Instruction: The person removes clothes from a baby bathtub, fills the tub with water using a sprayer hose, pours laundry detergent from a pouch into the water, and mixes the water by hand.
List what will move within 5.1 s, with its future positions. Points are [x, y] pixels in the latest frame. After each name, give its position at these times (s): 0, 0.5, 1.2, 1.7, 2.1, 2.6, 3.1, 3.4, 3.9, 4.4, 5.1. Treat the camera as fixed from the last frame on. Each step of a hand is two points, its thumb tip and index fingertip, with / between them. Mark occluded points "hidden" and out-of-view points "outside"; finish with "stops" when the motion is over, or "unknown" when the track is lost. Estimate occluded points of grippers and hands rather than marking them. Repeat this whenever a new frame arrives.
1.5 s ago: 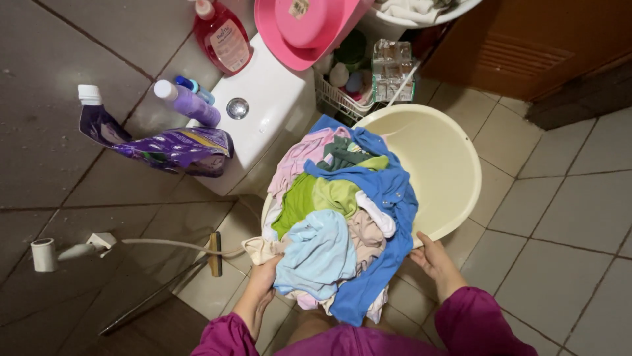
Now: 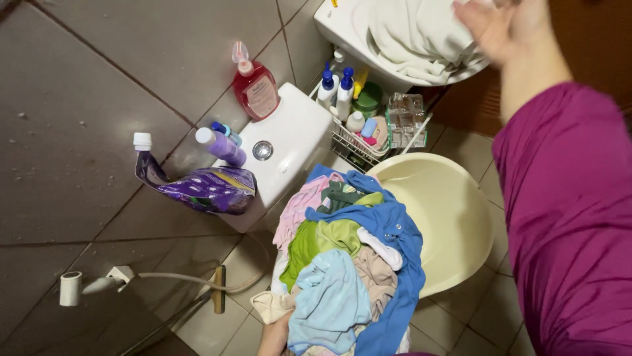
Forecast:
pile of colorful clothes: [344, 259] [348, 241] [379, 60] [398, 13] [398, 49] [439, 96] stops
cream plastic baby bathtub: [410, 237] [410, 237] [410, 237] [410, 237] [410, 237] [392, 244] [408, 269] [394, 263] [385, 240] [389, 243] [418, 222]
left hand: [294, 306]/[291, 290] [298, 281]/[302, 272] [344, 133]/[341, 121] [415, 67]/[421, 63] [412, 99]/[418, 108] [303, 260]/[297, 235] [331, 348]/[322, 335] [344, 325]/[330, 302] [337, 288]/[345, 289] [330, 282]/[326, 282] [375, 286]/[379, 284]

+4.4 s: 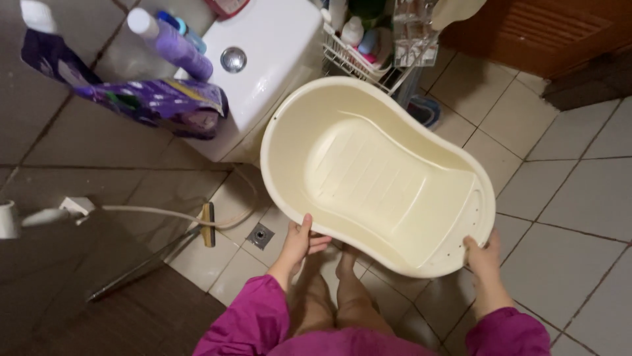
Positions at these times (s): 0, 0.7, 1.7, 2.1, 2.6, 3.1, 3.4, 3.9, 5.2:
cream plastic baby bathtub: [375, 178] [409, 157] [397, 166] [412, 171] [412, 171] [412, 171] [387, 163] [375, 178] [369, 185]
white sprayer with hose: [28, 219] [28, 219] [28, 219] [28, 219] [232, 106] [270, 256] [287, 266] [283, 275] [284, 278]
left hand: [307, 217]/[304, 218] [357, 223]/[362, 221] [276, 235]/[274, 230] [255, 219]/[249, 209] [233, 107]/[214, 99] [278, 217]/[272, 203] [315, 204]/[300, 194] [304, 231]/[288, 225] [308, 219]/[291, 212]
right hand: [466, 237]/[492, 226] [491, 225]/[495, 221] [511, 198]/[512, 190] [508, 229]/[515, 222] [505, 260]/[512, 251] [407, 225]/[411, 215] [353, 250]/[361, 238] [358, 275]/[368, 266] [361, 235]/[372, 220]

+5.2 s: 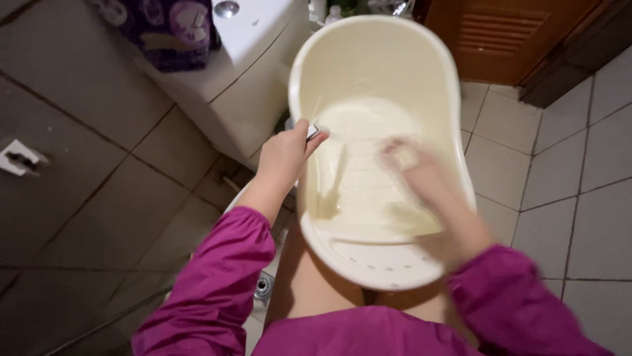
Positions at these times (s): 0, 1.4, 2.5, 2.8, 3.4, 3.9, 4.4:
cream plastic baby bathtub: [380, 158] [373, 125] [383, 127] [378, 126] [381, 132] [382, 133] [385, 137]
white sprayer with hose: [311, 133] [308, 153] [322, 152] [326, 157] [325, 157] [359, 167] [345, 171]
left hand: [325, 136]/[303, 138] [323, 156]/[303, 157] [338, 157]/[316, 158] [342, 158]/[316, 161] [344, 159]/[318, 159] [375, 173]/[352, 172] [354, 179]/[340, 175]
right hand: [391, 159]/[398, 148] [408, 175]/[422, 167] [388, 194]/[407, 189] [389, 192]/[408, 190] [386, 199]/[406, 198] [390, 193]/[399, 183] [355, 171]/[353, 171]

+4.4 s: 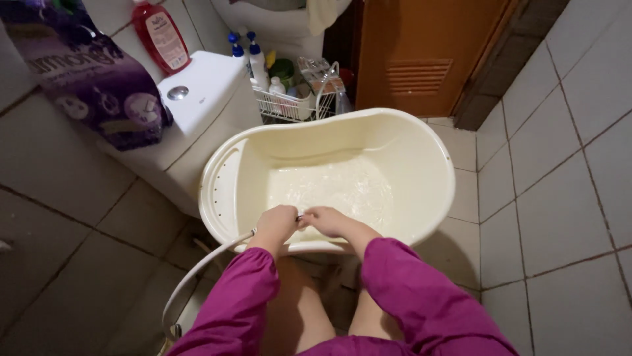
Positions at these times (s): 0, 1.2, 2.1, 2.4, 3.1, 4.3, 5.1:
white sprayer with hose: [298, 218] [271, 232] [272, 233] stops
left hand: [305, 223]/[293, 222] [278, 238]/[278, 234] [279, 239]/[281, 235] [281, 240]/[282, 235] stops
right hand: [305, 216]/[306, 216] [332, 261]/[323, 249] [323, 267]/[320, 251] [324, 265]/[321, 254] [318, 256]/[323, 255] stops

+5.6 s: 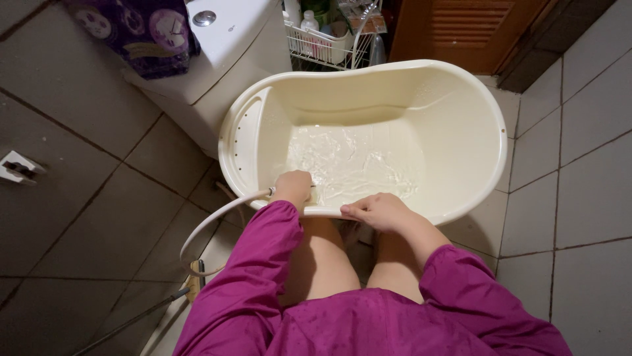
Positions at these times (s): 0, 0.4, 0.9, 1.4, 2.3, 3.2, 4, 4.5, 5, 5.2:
right hand: [344, 211]/[348, 215] [343, 211]/[348, 214] [344, 211]/[348, 215] [344, 211]/[348, 214] [348, 205]/[355, 208] [396, 212]/[393, 213] [411, 208]/[406, 207] [375, 203]/[375, 199] [380, 215]/[379, 223] [400, 209]/[405, 218]

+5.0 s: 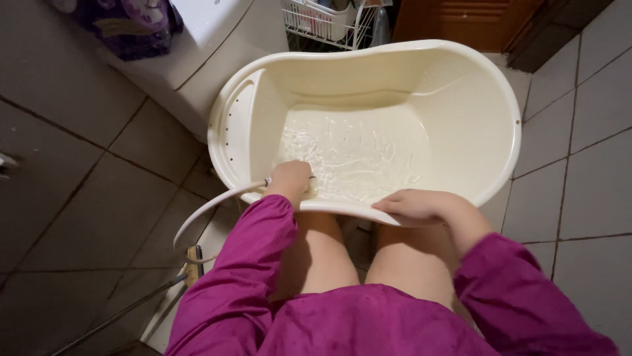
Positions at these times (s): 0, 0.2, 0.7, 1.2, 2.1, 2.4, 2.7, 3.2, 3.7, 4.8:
right hand: [378, 207]/[377, 214] [400, 201]/[404, 209] [338, 182]/[337, 178] [313, 197]/[313, 203] [397, 179]/[396, 175] [394, 184]/[393, 181] [389, 196]/[390, 188] [390, 196]/[391, 194] stops

